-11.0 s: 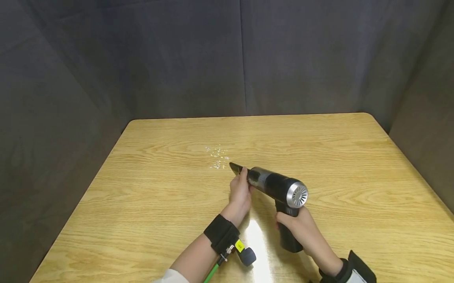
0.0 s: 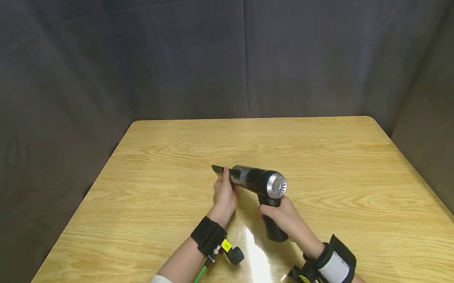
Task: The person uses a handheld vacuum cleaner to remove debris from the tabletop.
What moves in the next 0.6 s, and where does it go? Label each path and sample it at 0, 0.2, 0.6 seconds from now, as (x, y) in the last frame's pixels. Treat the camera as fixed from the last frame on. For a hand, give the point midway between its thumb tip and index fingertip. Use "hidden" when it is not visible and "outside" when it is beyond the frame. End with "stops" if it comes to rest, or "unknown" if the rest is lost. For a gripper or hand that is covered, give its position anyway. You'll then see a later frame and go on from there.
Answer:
black and silver handheld vacuum cleaner: (259, 181) (260, 181) (272, 178)
right hand: (259, 203) (259, 204) (267, 197)

